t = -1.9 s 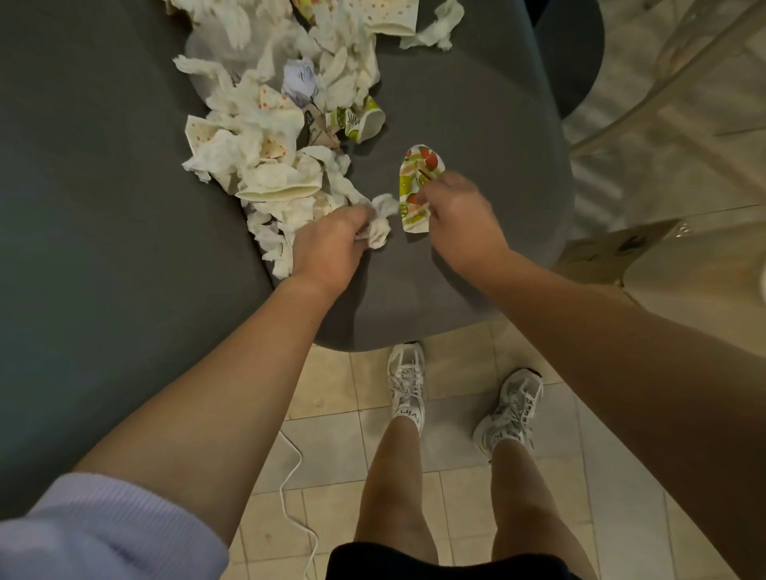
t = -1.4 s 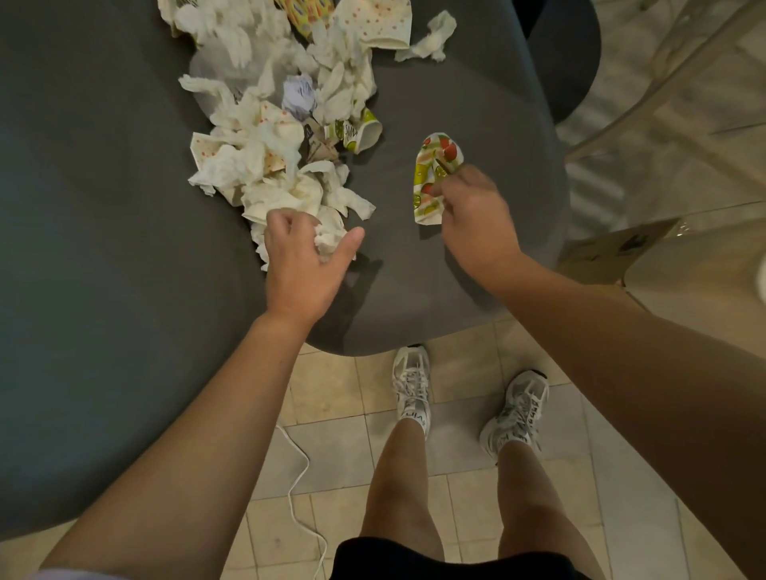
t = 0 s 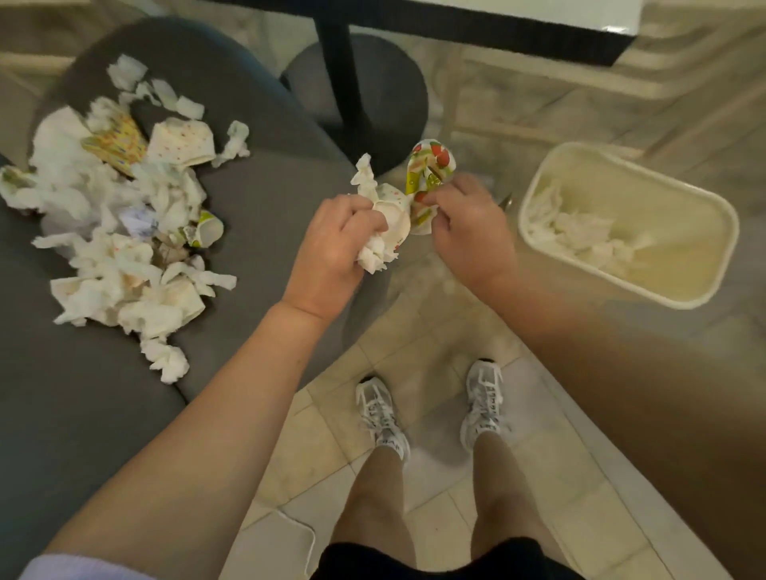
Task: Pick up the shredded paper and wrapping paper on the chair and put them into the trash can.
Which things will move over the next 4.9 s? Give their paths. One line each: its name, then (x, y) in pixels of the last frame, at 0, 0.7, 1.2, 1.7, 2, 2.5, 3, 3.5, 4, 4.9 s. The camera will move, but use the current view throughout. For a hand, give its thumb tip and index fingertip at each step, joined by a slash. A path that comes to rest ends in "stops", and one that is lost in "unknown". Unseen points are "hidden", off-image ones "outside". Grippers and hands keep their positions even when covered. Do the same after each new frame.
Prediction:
flattened fruit-print paper cup: (427, 179) (643, 268) (639, 268) stops
bunch of white tissue and paper: (382, 219) (611, 235) (597, 246) (597, 246) (597, 246) (597, 246) (597, 246) (597, 246) (597, 246) hidden
flattened cream cup with tissue: (163, 309) (163, 309) (163, 309) (163, 309) (163, 309) (163, 309) (173, 292) (206, 293) (262, 254) (624, 209)
twisted white tissue strip: (206, 279) (206, 279) (206, 279) (206, 279) (206, 279) (206, 279) (192, 267) (247, 273) (326, 227) (650, 223)
left hand: (370, 241)/(382, 218) (604, 232)/(646, 220) (628, 228)/(610, 210) (431, 237)/(437, 227) (249, 291)/(235, 262) (221, 310)/(173, 283) (191, 317)/(184, 298) (207, 322)/(213, 301) (253, 293)/(260, 266) (604, 222)/(618, 221)
right hand: (449, 217)/(428, 207) (707, 267)/(695, 253) (686, 252)/(664, 241) (521, 226)/(504, 214) (323, 262)/(322, 229) (224, 293)/(191, 272) (208, 273)/(193, 265) (254, 276)/(255, 268) (335, 238)/(345, 233) (663, 239)/(655, 228)

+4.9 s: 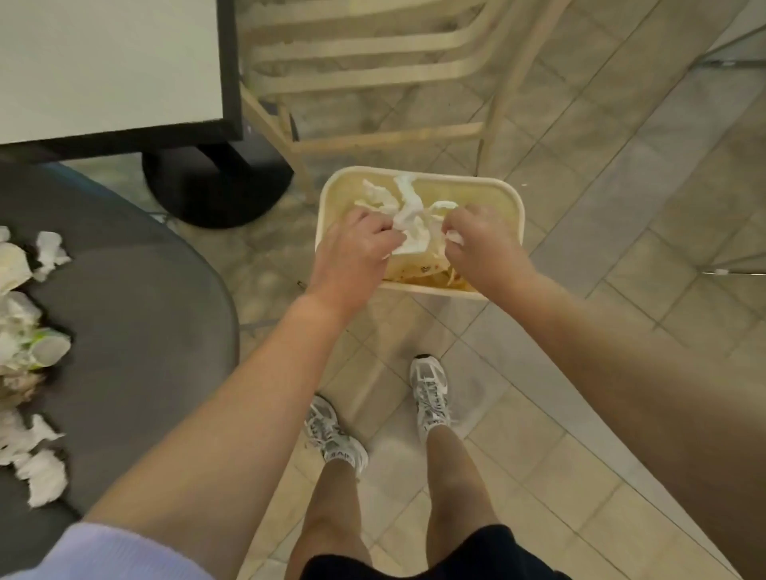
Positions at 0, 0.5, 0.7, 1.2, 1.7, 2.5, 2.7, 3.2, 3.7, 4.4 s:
flattened cream cup with tissue: (401, 224) (381, 239) (381, 239) (381, 239) (381, 239) (381, 239) (381, 239) (381, 239) hidden hidden
crumpled white tissue: (42, 476) (42, 476) (42, 476) (42, 476) (42, 476) (72, 404) (73, 400) (121, 330) (352, 228) (411, 258)
small green cup with tissue: (46, 348) (46, 348) (46, 348) (46, 348) (46, 348) (45, 360) (57, 355) (120, 299) (409, 214) (448, 232)
left hand: (380, 245)/(396, 238) (360, 241)/(382, 233) (297, 259)/(316, 247) (89, 427)/(105, 391) (61, 448)/(22, 429) (69, 415)/(73, 402) (82, 415)/(82, 402) (135, 355)/(139, 341) (357, 257)/(366, 241) (405, 262)/(411, 259)
right hand: (451, 239)/(447, 227) (442, 233)/(447, 243) (371, 251)/(378, 251) (144, 363)/(144, 330) (60, 419)/(31, 388) (74, 368)/(67, 359) (95, 367)/(84, 358) (176, 327)/(149, 313) (434, 261)/(419, 246) (441, 262)/(441, 268)

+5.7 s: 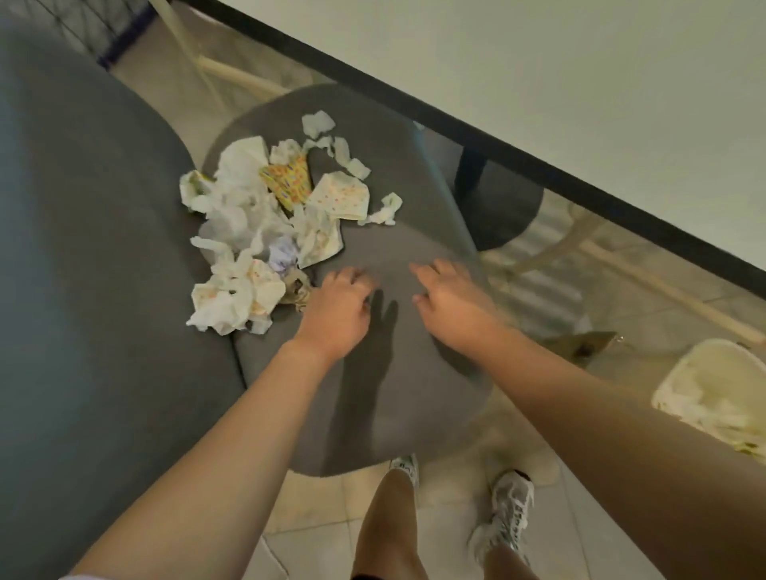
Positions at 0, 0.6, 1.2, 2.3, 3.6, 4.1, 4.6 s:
flattened white cup with tissue shreds: (316, 234) (316, 234) (320, 229) (379, 244) (715, 430) (674, 410) (674, 410)
flattened polka-dot paper cup: (340, 197) (340, 197) (335, 188) (421, 231) outside (753, 445) (753, 445)
left hand: (359, 304)/(372, 278) (338, 249)/(334, 210) (333, 256)/(338, 222) (371, 279)/(405, 259) (703, 434)/(746, 441) (715, 425)/(725, 444) (546, 374)/(571, 373)
right hand: (417, 291)/(413, 260) (377, 232)/(342, 196) (349, 217)/(357, 194) (444, 271)/(441, 268) outside outside (617, 391)/(611, 378)

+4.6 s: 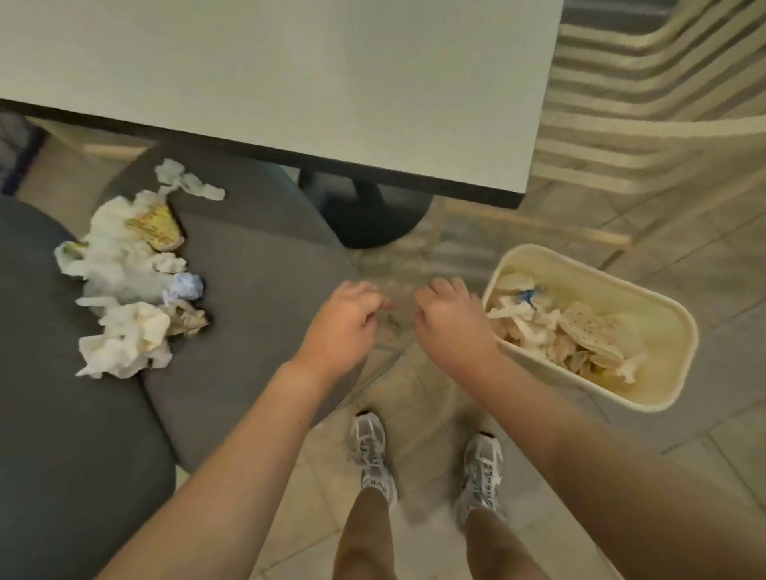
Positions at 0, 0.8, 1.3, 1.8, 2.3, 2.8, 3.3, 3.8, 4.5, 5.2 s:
polka-dot cup with trailing tissue: (141, 329) (141, 329) (152, 326) (159, 307) (264, 278) (491, 275) (647, 317) (607, 350) (594, 345) (594, 345)
crumpled lavender and brown paper: (184, 300) (184, 300) (191, 309) (219, 305) (325, 284) (547, 303) (588, 338) (624, 369) stops
small white tissue wad: hidden hidden hidden (162, 337) (223, 308) (243, 305) stops
left hand: (363, 318)/(390, 312) (172, 354)/(152, 303) (167, 355)/(165, 320) (170, 350)/(184, 312) (271, 318)/(291, 289) (486, 317)/(524, 309) (611, 357)/(671, 339) (609, 358)/(630, 346) (519, 301)/(528, 296) (384, 325)/(399, 311)
right hand: (424, 314)/(424, 305) (181, 333)/(155, 283) (191, 308)/(176, 303) (222, 314)/(208, 301) (341, 301)/(323, 284) (555, 334)/(553, 316) (648, 364)/(629, 331) (638, 362)/(630, 358) (638, 360)/(609, 342) (489, 336)/(477, 330)

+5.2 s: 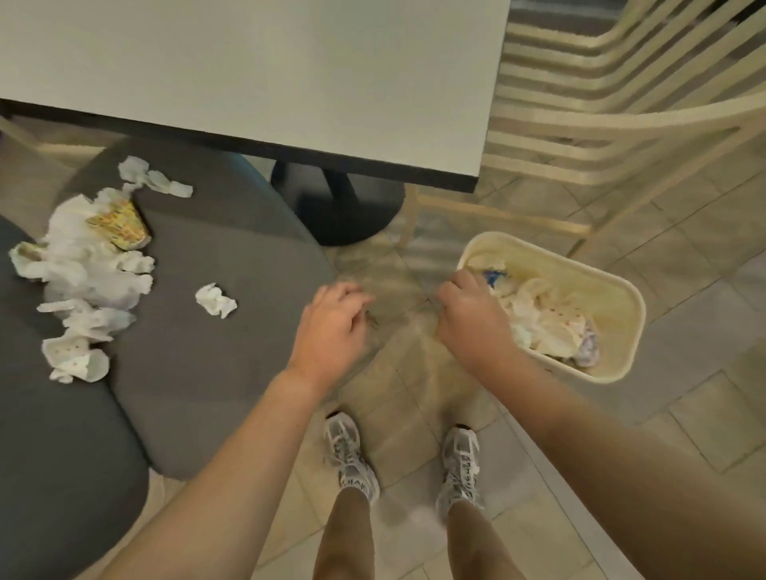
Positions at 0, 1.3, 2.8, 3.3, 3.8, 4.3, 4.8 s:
crushed polka-dot cup with tissue: (74, 358) (81, 338) (464, 267) (512, 292) (490, 295) stops
small white tissue wad: (215, 300) (197, 316) (486, 282) (575, 317) hidden hidden hidden
left hand: (357, 312)/(373, 299) (96, 360)/(110, 328) (467, 314)/(471, 291) (523, 312)/(523, 302) (530, 312)/(525, 300) (479, 278)/(488, 260) (284, 279)/(290, 263)
right hand: (459, 318)/(448, 313) (208, 316)/(202, 316) (504, 318)/(490, 303) (585, 347)/(573, 323) (550, 334)/(548, 322) (499, 292)/(493, 273) (324, 265)/(324, 254)

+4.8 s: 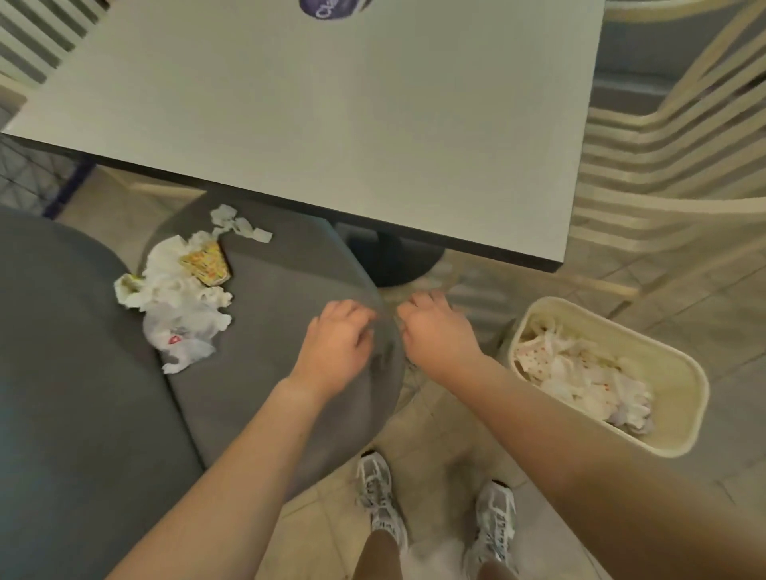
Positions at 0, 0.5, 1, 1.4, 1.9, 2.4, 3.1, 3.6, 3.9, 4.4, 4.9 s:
translucent plastic wrapper with tissue: (182, 332) (182, 332) (182, 332) (190, 333) (194, 320) (214, 340) (199, 356) (261, 355) (374, 341) (639, 343) (567, 359)
flattened yellow patterned cup: (207, 263) (207, 263) (207, 263) (207, 263) (203, 270) (206, 277) (217, 302) (304, 301) (420, 303) (657, 367) (596, 365)
left hand: (366, 331)/(371, 316) (214, 344)/(219, 315) (202, 337)/(182, 289) (194, 340)/(194, 318) (193, 331)/(182, 322) (210, 344)/(199, 325) (188, 353)/(189, 344) (258, 360)/(250, 347) (377, 339)/(366, 325) (605, 348)/(619, 342) (565, 367)/(555, 352)
right hand: (406, 322)/(403, 311) (260, 306)/(258, 290) (221, 286)/(208, 270) (234, 288)/(220, 291) (232, 286)/(226, 285) (204, 294)/(213, 255) (230, 320)/(234, 297) (307, 330)/(326, 295) (415, 336)/(437, 306) (644, 394)/(655, 382) (612, 394)/(611, 369)

